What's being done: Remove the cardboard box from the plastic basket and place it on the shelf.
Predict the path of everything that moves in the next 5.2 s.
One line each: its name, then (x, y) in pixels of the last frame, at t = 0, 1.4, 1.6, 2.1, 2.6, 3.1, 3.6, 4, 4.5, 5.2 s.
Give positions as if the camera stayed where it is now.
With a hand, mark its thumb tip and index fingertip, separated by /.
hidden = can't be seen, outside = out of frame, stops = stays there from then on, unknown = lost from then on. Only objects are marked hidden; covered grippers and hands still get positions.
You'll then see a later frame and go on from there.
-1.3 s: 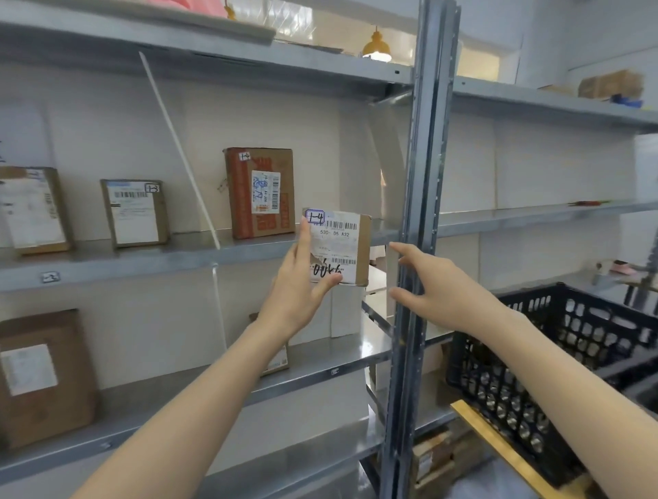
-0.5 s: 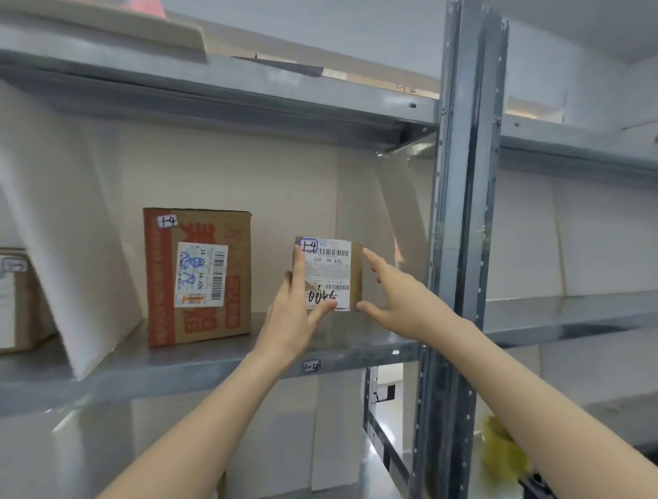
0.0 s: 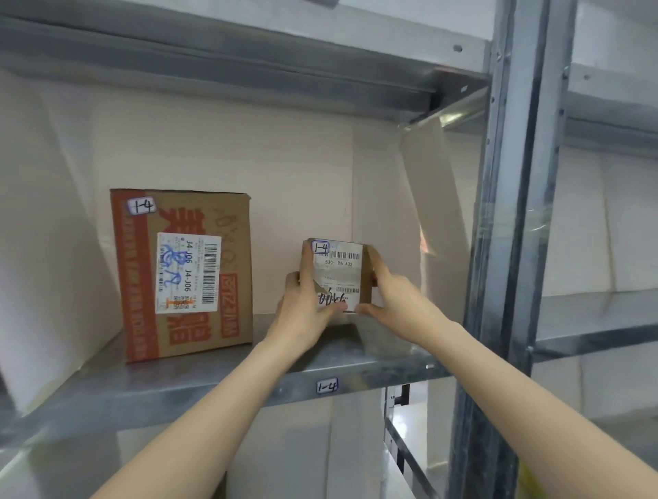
small cardboard box labeled 1-4: (339, 276) (359, 303) (356, 309) (356, 309) hidden hidden hidden hidden hidden hidden
left hand: (345, 303)/(307, 237) (347, 312)/(322, 274) (387, 341)/(356, 277) outside unknown
right hand: (355, 308)/(368, 243) (389, 317)/(384, 276) (415, 341)/(409, 282) outside unknown

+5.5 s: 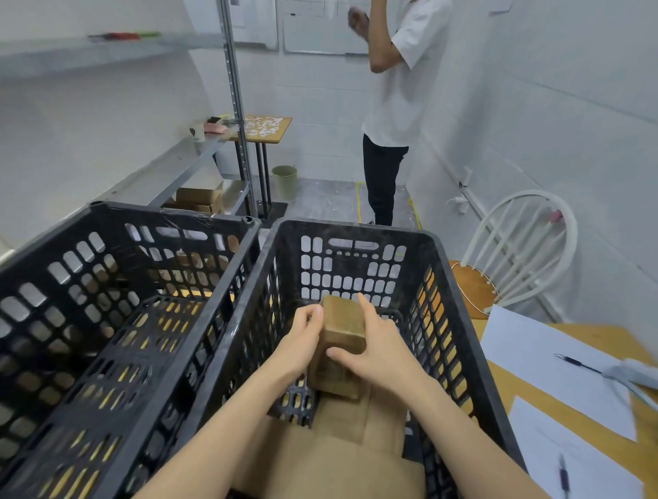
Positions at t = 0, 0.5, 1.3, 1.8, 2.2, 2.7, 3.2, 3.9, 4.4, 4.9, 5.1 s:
taped cardboard box labeled 2-4: (339, 344) (346, 330) (338, 326) (339, 325) (338, 326) (335, 328) (313, 297) (245, 250) hidden hidden hidden
left hand: (321, 306)/(323, 309) (326, 303)/(324, 286) (323, 311)/(316, 296) (346, 354)/(311, 293) (345, 362)/(325, 293) (349, 361)/(313, 294) (321, 333)/(286, 265) (266, 299)/(182, 187) unknown
right hand: (327, 349)/(359, 290) (332, 331)/(363, 281) (332, 345)/(357, 282) (340, 355)/(365, 281) (347, 358)/(364, 281) (344, 361)/(361, 283) (364, 317)/(363, 263) (363, 261)/(352, 184) unknown

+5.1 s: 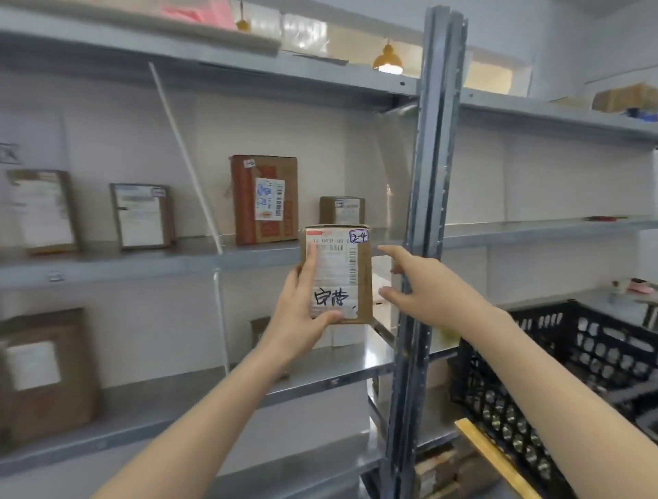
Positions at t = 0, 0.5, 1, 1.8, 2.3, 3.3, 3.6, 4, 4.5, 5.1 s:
taped cardboard box labeled 2-4: (336, 275) (222, 318) (298, 332) (338, 304) (332, 315) (330, 337) (329, 336) (329, 336) (329, 336) hidden
left hand: (345, 310)/(311, 239) (234, 356)/(183, 285) (307, 367)/(274, 303) (342, 328)/(323, 288) (335, 337)/(318, 304) (330, 361)/(321, 328) (325, 355)/(310, 323) (334, 331)/(328, 322) (465, 300)/(460, 287) outside
right hand: (377, 285)/(374, 239) (268, 318)/(262, 276) (355, 339)/(346, 301) (364, 335)/(360, 303) (344, 337)/(342, 307) (344, 360)/(340, 335) (350, 346)/(343, 327) (372, 333)/(364, 311) (491, 308)/(485, 288) outside

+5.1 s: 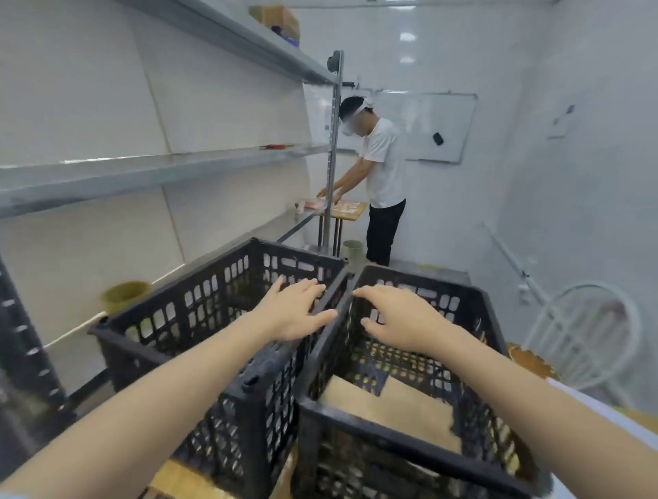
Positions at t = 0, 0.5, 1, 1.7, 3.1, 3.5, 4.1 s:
taped cardboard box labeled 2-2: (416, 405) (416, 405) (416, 405) (416, 405) (427, 333) (428, 325) (427, 317)
left hand: (336, 308)/(325, 281) (405, 343)/(397, 319) (411, 364)/(412, 336) (411, 391)/(411, 362) (426, 363)/(412, 334) (426, 357)/(405, 316) (429, 337)/(410, 306)
right hand: (359, 314)/(349, 286) (447, 358)/(442, 329) (438, 384)/(438, 359) (428, 413)/(437, 386) (424, 356)/(452, 330) (419, 350)/(466, 321) (430, 346)/(463, 323)

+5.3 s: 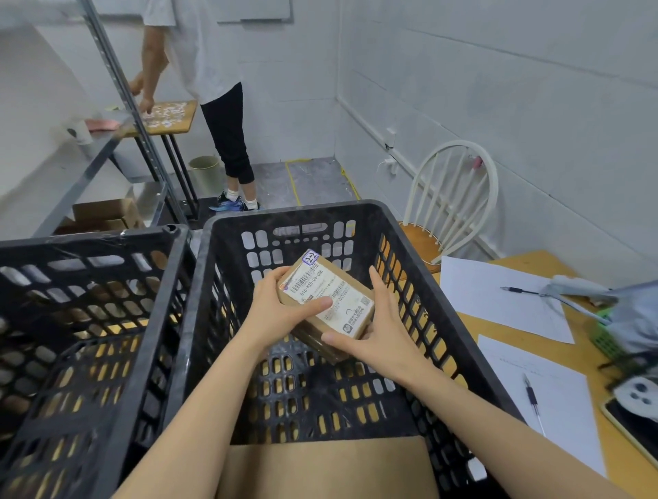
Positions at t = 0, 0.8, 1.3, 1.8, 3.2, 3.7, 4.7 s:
taped cardboard box labeled 2-2: (326, 303) (320, 317) (318, 316) (320, 327) (260, 291) outside hidden
left hand: (331, 303)/(295, 266) (331, 314)/(296, 260) (329, 335)/(311, 265) (325, 339)/(309, 281) (284, 318)/(237, 231) (103, 447)/outside unknown
right hand: (320, 336)/(371, 263) (329, 335)/(340, 283) (335, 336)/(345, 282) (332, 345)/(341, 289) (342, 304)/(314, 242) (199, 373)/(122, 262) unknown

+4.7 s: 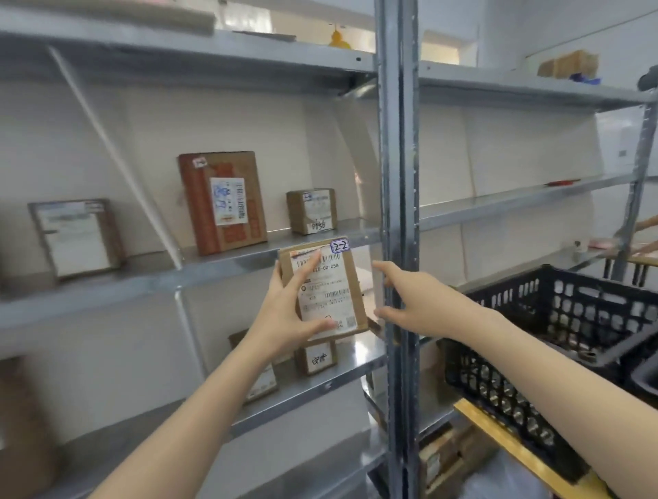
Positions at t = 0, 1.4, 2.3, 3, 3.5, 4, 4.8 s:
taped cardboard box labeled 2-2: (323, 289) hidden outside outside outside outside outside
right hand: (373, 309)/(369, 254) outside outside outside outside outside outside

